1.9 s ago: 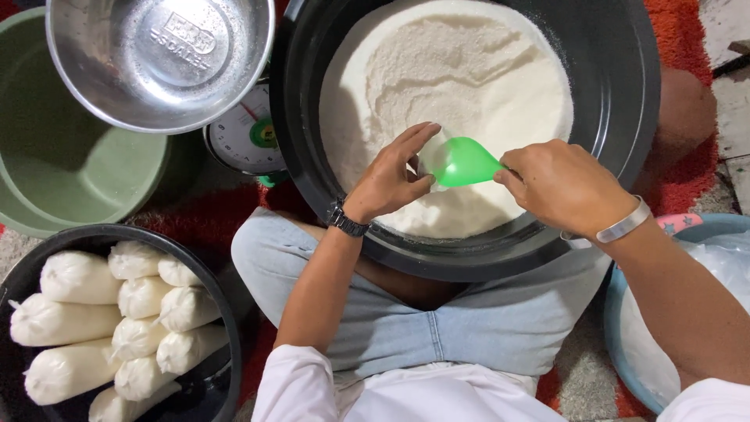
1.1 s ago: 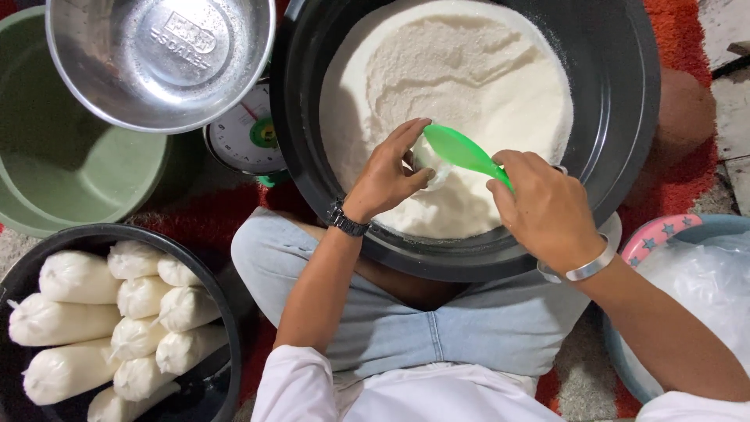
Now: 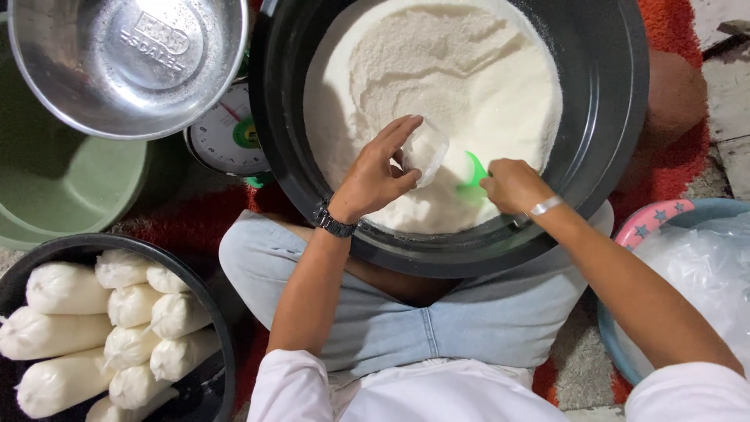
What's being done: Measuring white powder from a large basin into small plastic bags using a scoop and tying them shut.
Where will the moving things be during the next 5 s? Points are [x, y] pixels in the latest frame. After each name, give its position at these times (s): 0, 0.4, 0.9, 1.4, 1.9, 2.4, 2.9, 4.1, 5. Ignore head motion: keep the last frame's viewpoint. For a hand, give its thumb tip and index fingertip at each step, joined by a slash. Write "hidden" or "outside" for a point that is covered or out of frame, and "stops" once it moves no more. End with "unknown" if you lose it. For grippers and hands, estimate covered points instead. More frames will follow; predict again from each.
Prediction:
green plastic scoop: [472, 176] [456, 127] [445, 111] [475, 132] [455, 150] [457, 153] [459, 153] [459, 155] [451, 146]
right hand: [487, 183]/[494, 185] [455, 132]/[459, 140] [482, 127]/[478, 127] [526, 148]/[522, 147] [498, 160]/[497, 156] [497, 163]/[496, 158] [496, 163]/[500, 161] [495, 165]/[510, 172] [490, 168]/[489, 154]

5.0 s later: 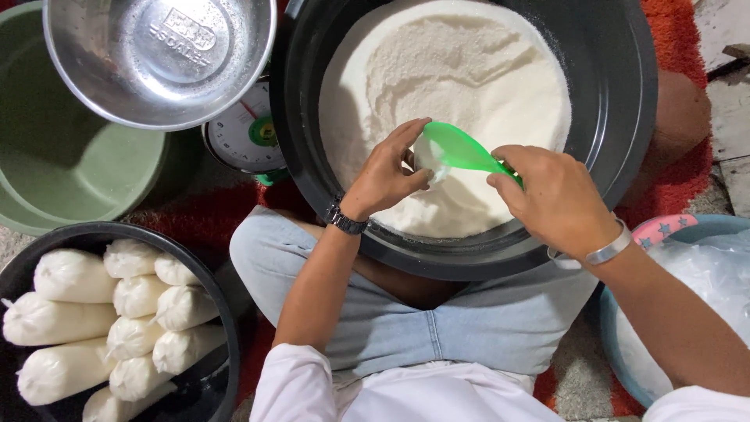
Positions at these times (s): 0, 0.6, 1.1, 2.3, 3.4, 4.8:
green plastic scoop: [461, 149] [454, 112] [468, 88] [456, 95] [467, 155] [469, 153]
right hand: [499, 172]/[497, 158] [446, 151]/[474, 125] [492, 123]/[488, 110] [489, 116]/[485, 113] [521, 165]/[509, 164] [517, 165]/[513, 156]

